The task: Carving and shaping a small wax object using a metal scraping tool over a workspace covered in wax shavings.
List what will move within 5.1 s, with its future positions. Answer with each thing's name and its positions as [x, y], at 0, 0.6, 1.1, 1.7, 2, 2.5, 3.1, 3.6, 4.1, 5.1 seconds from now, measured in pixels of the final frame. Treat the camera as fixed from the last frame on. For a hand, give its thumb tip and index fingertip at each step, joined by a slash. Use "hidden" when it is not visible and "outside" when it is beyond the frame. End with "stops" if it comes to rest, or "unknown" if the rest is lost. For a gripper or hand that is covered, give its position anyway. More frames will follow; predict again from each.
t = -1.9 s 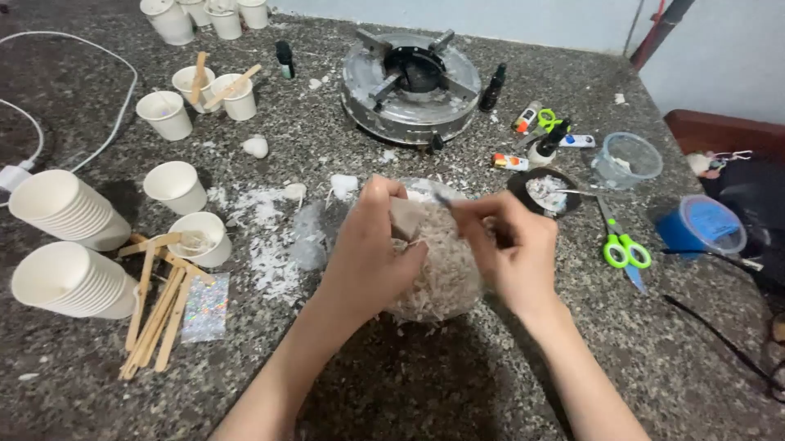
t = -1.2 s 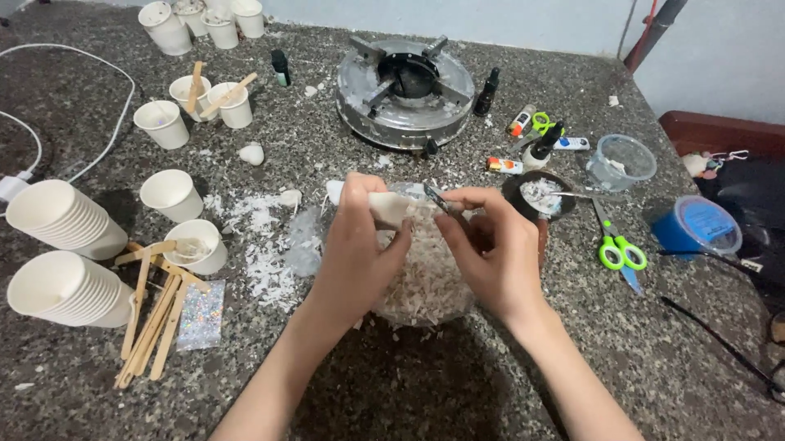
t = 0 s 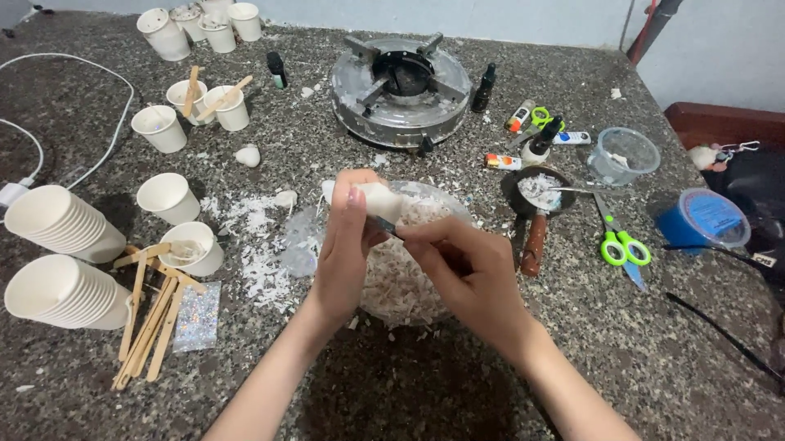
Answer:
small white wax piece: [379, 202] [387, 213] [383, 215] [384, 211] [386, 213] [388, 220] [386, 214] [385, 213] [388, 214] [376, 207]
metal scraping tool: [394, 229] [402, 228] [445, 198] [391, 238] [393, 237] [401, 228] [397, 237] [392, 241] [395, 238] [419, 217]
left hand: [356, 191]/[389, 202] [371, 192]/[404, 214] [367, 195]/[397, 224] [359, 205]/[379, 218] [362, 194]/[385, 211] [369, 200]/[401, 220] [367, 199]/[389, 210] [364, 203]/[388, 213] [366, 202]/[390, 216] [358, 186]/[382, 209]
right hand: [412, 240]/[399, 239] [415, 231]/[405, 235] [456, 205]/[447, 210] [409, 243]/[399, 239] [408, 245]/[399, 244] [414, 235]/[405, 234] [413, 244]/[405, 243] [408, 248]/[400, 244] [411, 244]/[403, 242] [431, 226]/[422, 217]

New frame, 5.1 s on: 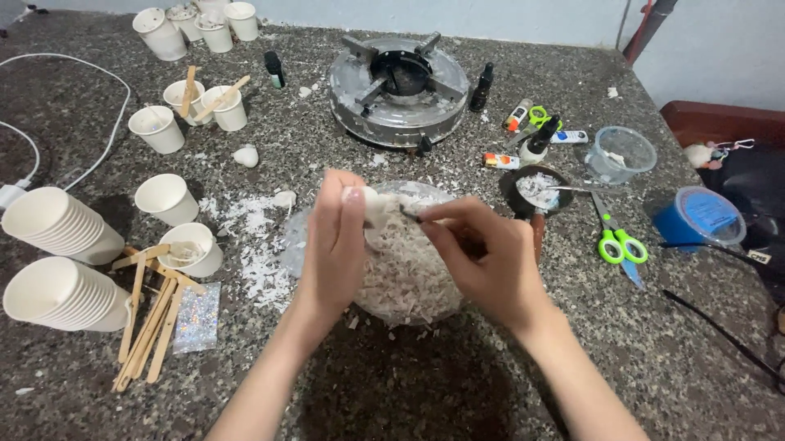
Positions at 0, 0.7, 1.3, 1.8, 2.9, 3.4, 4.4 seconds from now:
small white wax piece: [373, 207] [332, 190] [360, 198] [382, 189] [374, 208] [381, 215] [384, 218]
metal scraping tool: [416, 217] [449, 194] [429, 196] [449, 178] [393, 239] [400, 233] [404, 228]
left hand: [355, 187]/[379, 209] [350, 184]/[343, 184] [394, 200]/[354, 180] [369, 198]/[379, 149] [344, 188]/[377, 192] [359, 189]/[389, 198] [363, 193]/[390, 203]
right hand: [428, 226]/[419, 217] [456, 201]/[452, 191] [448, 211]/[439, 197] [469, 188]/[453, 174] [401, 237]/[396, 239] [408, 232]/[406, 237] [416, 227]/[407, 228]

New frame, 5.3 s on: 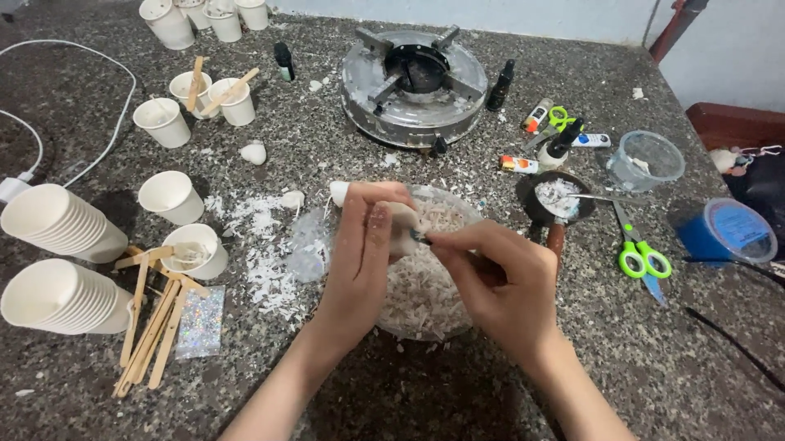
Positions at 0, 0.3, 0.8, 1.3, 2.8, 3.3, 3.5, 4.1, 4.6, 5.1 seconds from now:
small white wax piece: [402, 228] [399, 227] [396, 227] [405, 230] [407, 228] [407, 227] [409, 229] [386, 218] [377, 218] [403, 188]
metal scraping tool: [423, 239] [419, 245] [417, 249] [428, 239] [426, 238] [422, 245] [425, 241] [435, 237] [460, 210] [451, 207]
left hand: [381, 204]/[409, 209] [372, 206]/[404, 205] [367, 204]/[398, 211] [380, 204]/[407, 213] [390, 211]/[410, 210] [394, 215]/[416, 212] [396, 213]/[417, 212] [381, 206]/[399, 205] [421, 225]/[398, 199] [404, 156]/[417, 165]
right hand: [434, 240]/[425, 239] [430, 248]/[421, 245] [431, 246]/[422, 246] [437, 240]/[430, 238] [436, 240]/[429, 234] [432, 247]/[422, 239] [437, 240]/[427, 234] [455, 242]/[433, 230] [473, 223]/[456, 196] [464, 225]/[450, 195]

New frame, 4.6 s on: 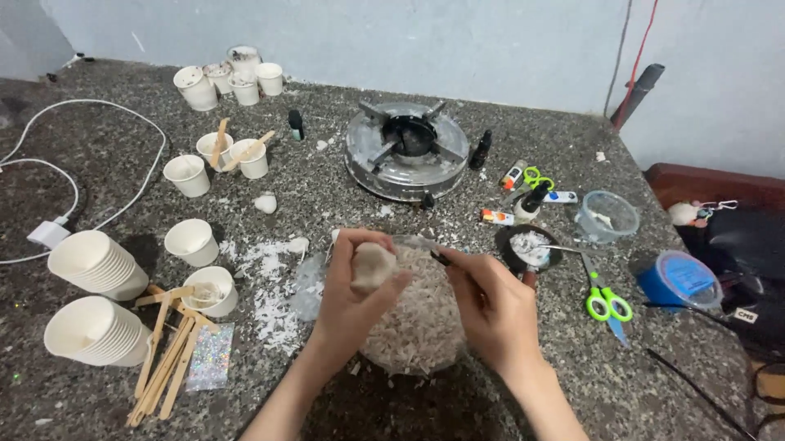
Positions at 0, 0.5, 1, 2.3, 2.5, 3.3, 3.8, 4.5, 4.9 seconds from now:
small white wax piece: [373, 266] [395, 241] [390, 254] [403, 259] [403, 263] [395, 259] [403, 274] [386, 268] [394, 273]
metal scraping tool: [443, 260] [435, 257] [402, 280] [415, 270] [418, 274] [414, 270] [425, 256] [408, 279] [412, 275]
left hand: [409, 272]/[390, 250] [396, 215]/[407, 222] [367, 225]/[388, 250] [386, 227]/[405, 249] [387, 228]/[402, 254] [377, 233]/[401, 249] [394, 239]/[412, 269] [356, 230]/[398, 262] [369, 229]/[401, 268]
right hand: [454, 271]/[439, 247] [446, 272]/[434, 247] [413, 293]/[405, 283] [425, 282]/[428, 277] [423, 281]/[423, 256] [428, 280]/[417, 273] [438, 267]/[429, 260] [418, 292]/[414, 286] [423, 283]/[418, 279]

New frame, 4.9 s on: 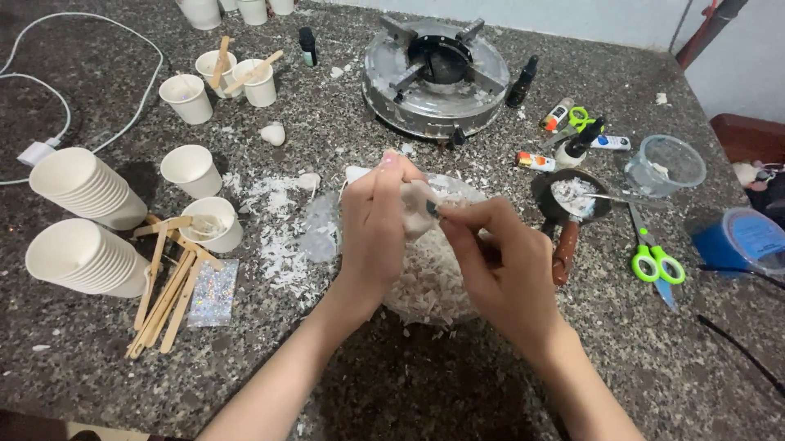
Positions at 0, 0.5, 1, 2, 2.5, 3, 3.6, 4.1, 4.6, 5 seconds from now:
metal scraping tool: [437, 213] [449, 204] [429, 221] [445, 212] [431, 222] [432, 218] [438, 217] [442, 212] [424, 226] [437, 215]
left hand: [390, 152]/[425, 202] [392, 165]/[429, 200] [374, 155]/[419, 204] [388, 176]/[440, 195] [359, 176]/[434, 206] [391, 179]/[425, 187] [374, 170]/[428, 222] [386, 167]/[438, 227] [369, 170]/[427, 220] [381, 169]/[424, 235]
right hand: [449, 223]/[443, 218] [466, 218]/[460, 215] [443, 234]/[436, 233] [459, 220]/[458, 230] [442, 232]/[435, 240] [441, 232]/[436, 235] [445, 228]/[432, 229] [454, 221]/[441, 222] [432, 239]/[419, 244] [445, 226]/[431, 233]

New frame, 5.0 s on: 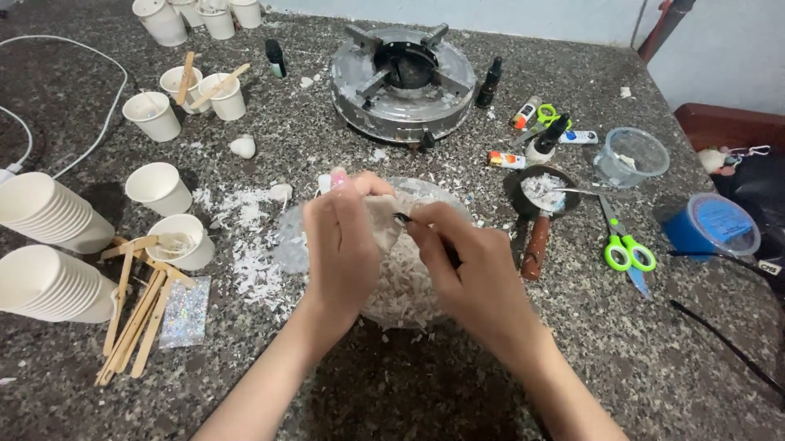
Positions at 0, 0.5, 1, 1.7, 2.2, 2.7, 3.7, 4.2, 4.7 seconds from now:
small white wax piece: [381, 220] [380, 219] [376, 219] [374, 223] [372, 207] [368, 222] stops
metal scraping tool: [406, 219] [404, 222] [395, 229] [391, 234] [396, 232] [387, 236] [389, 237] [386, 239] [381, 242]
left hand: [344, 176]/[394, 239] [334, 180]/[395, 225] [329, 178]/[389, 218] [321, 181]/[391, 217] [322, 176]/[387, 197] [304, 209]/[383, 205] [306, 185]/[387, 200] [300, 189]/[384, 198] [295, 193]/[380, 200]
right hand: [414, 230]/[401, 237] [415, 237]/[401, 239] [407, 240]/[390, 245] [401, 244]/[383, 254] [408, 229]/[390, 232] [402, 233]/[380, 236] [400, 236]/[380, 228] [398, 240]/[376, 234] [396, 241]/[373, 236]

